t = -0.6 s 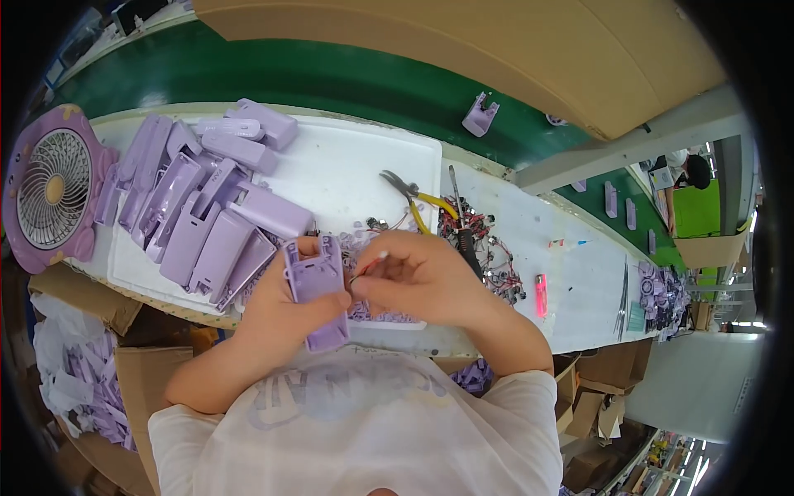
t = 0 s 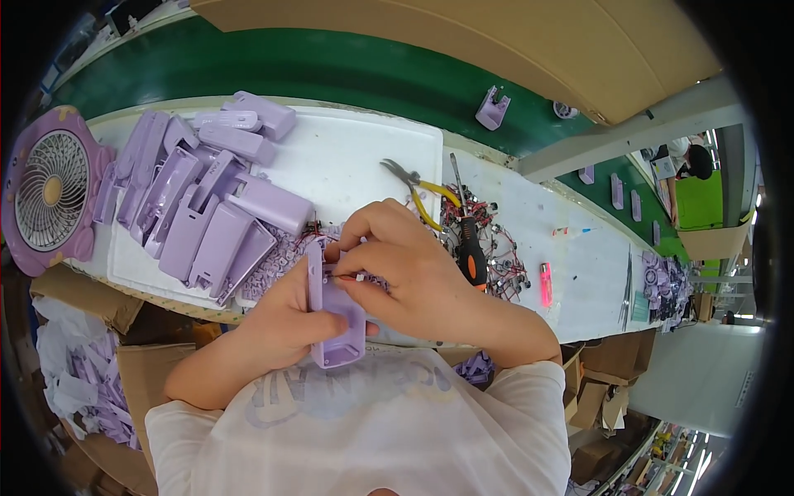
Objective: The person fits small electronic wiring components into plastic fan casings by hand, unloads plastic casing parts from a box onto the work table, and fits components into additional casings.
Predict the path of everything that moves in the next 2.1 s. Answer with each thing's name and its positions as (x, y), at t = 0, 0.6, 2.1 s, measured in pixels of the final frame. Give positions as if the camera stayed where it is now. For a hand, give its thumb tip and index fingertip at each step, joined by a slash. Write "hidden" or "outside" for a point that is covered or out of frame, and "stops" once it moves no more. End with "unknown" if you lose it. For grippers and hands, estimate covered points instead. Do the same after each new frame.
open purple plastic fan casing: (334, 306) (334, 309) (333, 280)
small red and black wire component with white connector: (346, 277) (345, 274) (329, 243)
left hand: (342, 326)/(361, 253) (339, 327)/(362, 262) (333, 296)/(357, 244)
right hand: (355, 281)/(348, 274) (352, 280)/(347, 272) (354, 259)/(344, 244)

